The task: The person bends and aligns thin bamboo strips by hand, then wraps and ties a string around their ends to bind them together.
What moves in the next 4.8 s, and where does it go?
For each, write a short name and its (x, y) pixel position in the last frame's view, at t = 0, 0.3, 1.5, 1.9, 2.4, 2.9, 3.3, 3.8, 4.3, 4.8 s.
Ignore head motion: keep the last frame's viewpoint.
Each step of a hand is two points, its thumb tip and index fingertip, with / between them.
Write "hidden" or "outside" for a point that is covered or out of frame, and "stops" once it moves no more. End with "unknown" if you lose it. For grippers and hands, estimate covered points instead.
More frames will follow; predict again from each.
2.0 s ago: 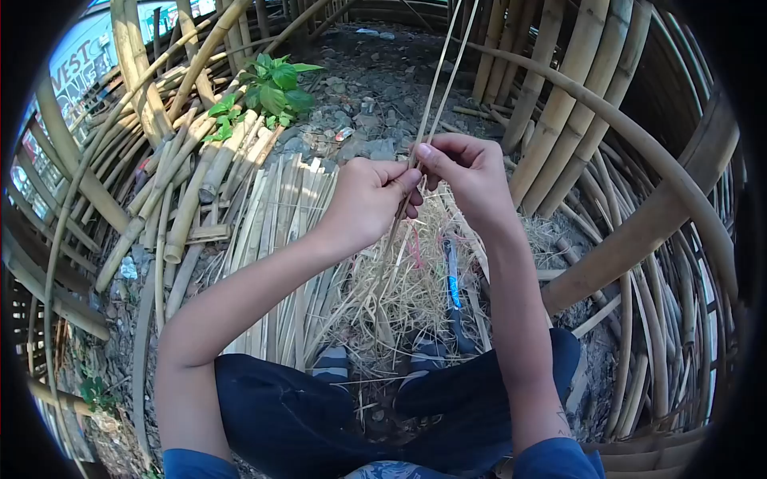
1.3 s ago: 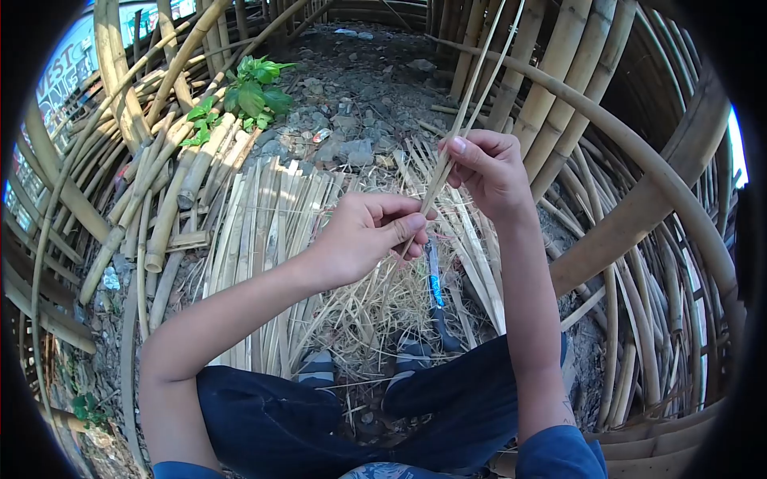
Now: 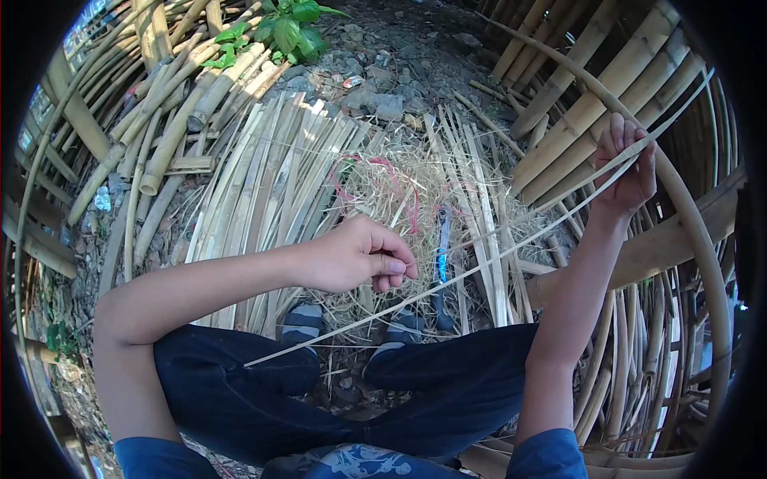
pair of thin bamboo strips: (533, 224) (545, 240) (527, 202) (503, 199) (487, 168) (461, 173) (465, 177) (471, 180) (516, 170) (535, 134)
left hand: (399, 270)/(411, 274) (399, 268)/(411, 273) (352, 282)/(359, 281) (286, 249)/(293, 254) (278, 236)/(281, 250) (288, 234)/(290, 248) (303, 243)/(304, 258) (312, 247)/(312, 266) (318, 254)/(316, 270) (278, 210)/(277, 217)
right hand: (653, 150)/(638, 132) (657, 165)/(641, 151) (637, 136)/(624, 125) (635, 140)/(625, 123) (633, 147)/(620, 130) (629, 146)/(617, 128) (628, 146)/(615, 128) (629, 148)/(617, 131) (624, 147)/(613, 136) (607, 146)/(596, 141)

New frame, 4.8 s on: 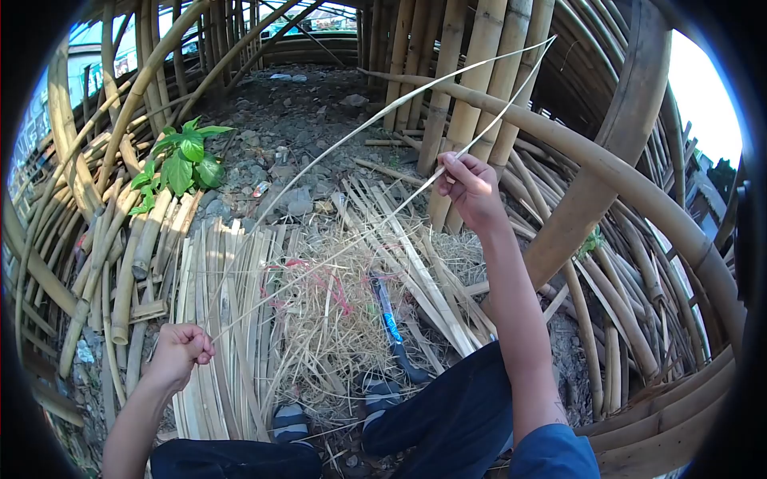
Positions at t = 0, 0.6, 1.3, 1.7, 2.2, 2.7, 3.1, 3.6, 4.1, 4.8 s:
pair of thin bamboo strips: (366, 198) (287, 181) (162, 191) (291, 204) (332, 249) (328, 257) (332, 266) (328, 281) (331, 306) (336, 316)
left hand: (207, 341)/(206, 347) (136, 326)/(137, 336) (160, 326)/(164, 333) (270, 311)/(276, 309) (316, 329)/(324, 332) (315, 331)/(325, 337) (318, 337)/(327, 341) (321, 345)/(327, 349) (328, 364)/(335, 373) (337, 368)/(339, 376)
right hand: (452, 158)/(441, 159) (355, 186)/(350, 188) (292, 231)/(292, 229) (315, 324)/(317, 321) (328, 313)/(328, 324) (329, 324)/(330, 332) (327, 329)/(328, 336) (326, 338)/(325, 343) (331, 358)/(329, 365) (336, 363)/(334, 369)

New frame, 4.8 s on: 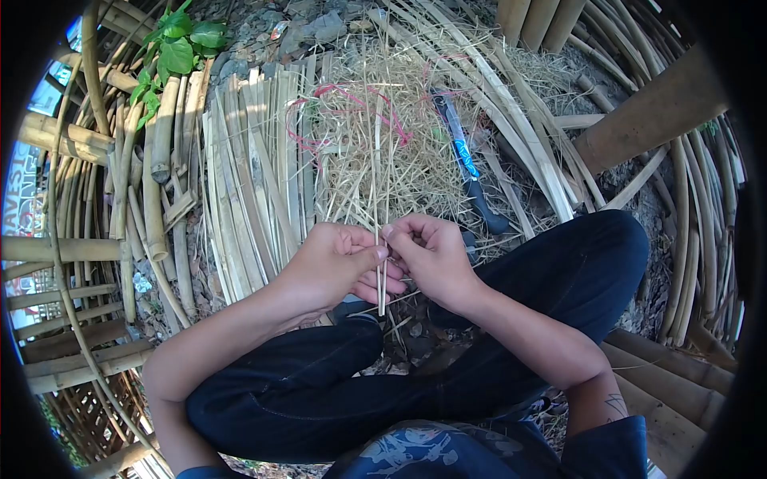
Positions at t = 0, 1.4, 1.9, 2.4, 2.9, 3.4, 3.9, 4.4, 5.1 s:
pair of thin bamboo strips: (382, 156) (376, 165) (385, 156) (392, 153) (396, 152) (400, 156) (397, 156) (397, 157) (413, 136)
left hand: (388, 247)/(394, 256) (389, 251)/(391, 262) (400, 255)/(402, 264) (408, 253)/(412, 262) (409, 248)/(416, 257) (407, 257)/(414, 261) (407, 258)/(414, 266) (415, 262)/(414, 272) (415, 277)/(418, 279)
right hand: (388, 232)/(386, 240) (396, 319)/(402, 306) (396, 326)/(391, 326) (412, 313)/(398, 322) (410, 309)/(399, 316) (414, 317)/(419, 327) (408, 317)/(413, 327) (414, 309)/(413, 321) (416, 325)/(409, 329)

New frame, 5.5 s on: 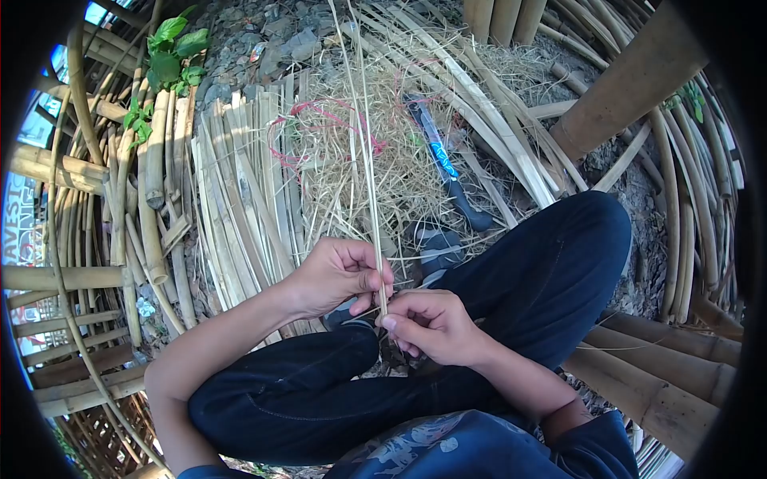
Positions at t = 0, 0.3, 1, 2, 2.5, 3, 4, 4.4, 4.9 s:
pair of thin bamboo strips: (364, 144) (363, 143) (365, 137) (283, 135) (283, 130) (296, 125) (302, 124) (305, 123) (308, 122)
left hand: (381, 276)/(387, 278) (384, 275)/(387, 278) (383, 265)/(381, 273) (379, 239)/(385, 245) (375, 238)/(379, 242) (374, 245)/(382, 249) (373, 247)/(380, 255) (378, 251)/(381, 263) (380, 251)/(384, 263)
right hand: (389, 323)/(383, 327) (389, 321)/(387, 326) (385, 317)/(387, 310) (401, 289)/(407, 278) (397, 298)/(400, 285) (399, 294)/(388, 295) (401, 291)/(387, 297) (404, 296)/(390, 306) (403, 305)/(391, 310)

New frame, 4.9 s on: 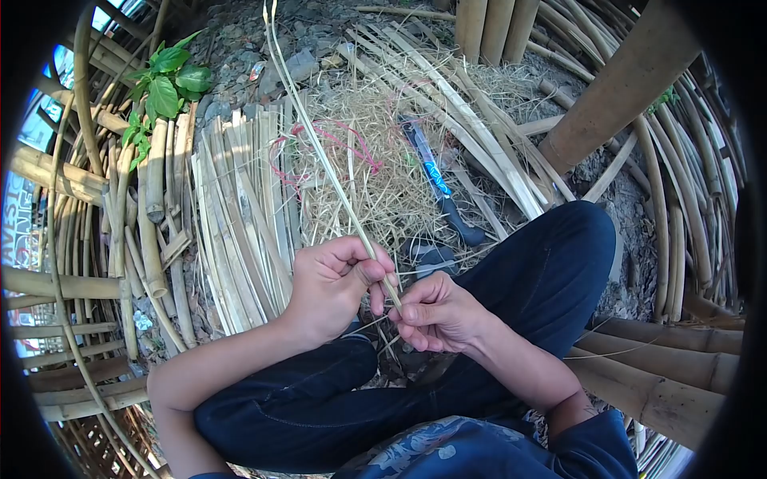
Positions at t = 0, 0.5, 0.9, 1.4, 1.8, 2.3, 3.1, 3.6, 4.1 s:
pair of thin bamboo strips: (316, 144) (315, 142) (291, 152) (193, 241) (192, 322) (195, 316) (454, 393) (422, 346) (338, 218)
left hand: (382, 260)/(385, 270) (383, 262)/(386, 270) (377, 272)/(387, 273) (380, 339)/(356, 323) (413, 357)/(410, 364) (385, 306)/(387, 316) (449, 403)/(448, 398) (414, 357)/(414, 359) (329, 218)/(338, 236)
right hand: (403, 309)/(391, 315) (404, 312)/(394, 317) (407, 317)/(400, 319) (403, 355)/(401, 353) (431, 355)/(434, 354) (418, 225)/(430, 225) (472, 381)/(464, 385) (443, 336)/(425, 332) (365, 217)/(363, 213)

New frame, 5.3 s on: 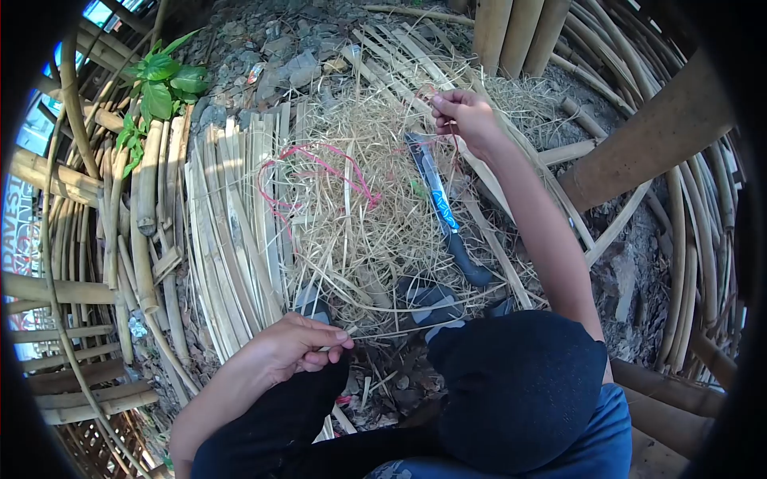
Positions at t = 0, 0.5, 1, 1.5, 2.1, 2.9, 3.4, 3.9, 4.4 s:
pair of thin bamboo strips: (345, 334) (292, 280) (274, 324) (276, 324) (285, 280) (314, 275) (322, 280) (292, 275) (121, 295)
thin piece of pink string: (441, 120) hidden (287, 400) (460, 292) (393, 214) (356, 234) (330, 300) (328, 256) (279, 248)
left hand: (342, 337)/(345, 345) (292, 267)/(305, 278) (265, 321)/(294, 335) (266, 323)/(293, 336) (276, 282)/(299, 300) (306, 279)/(326, 293) (319, 290)/(334, 297) (281, 284)/(302, 299) (87, 256)/(103, 263)

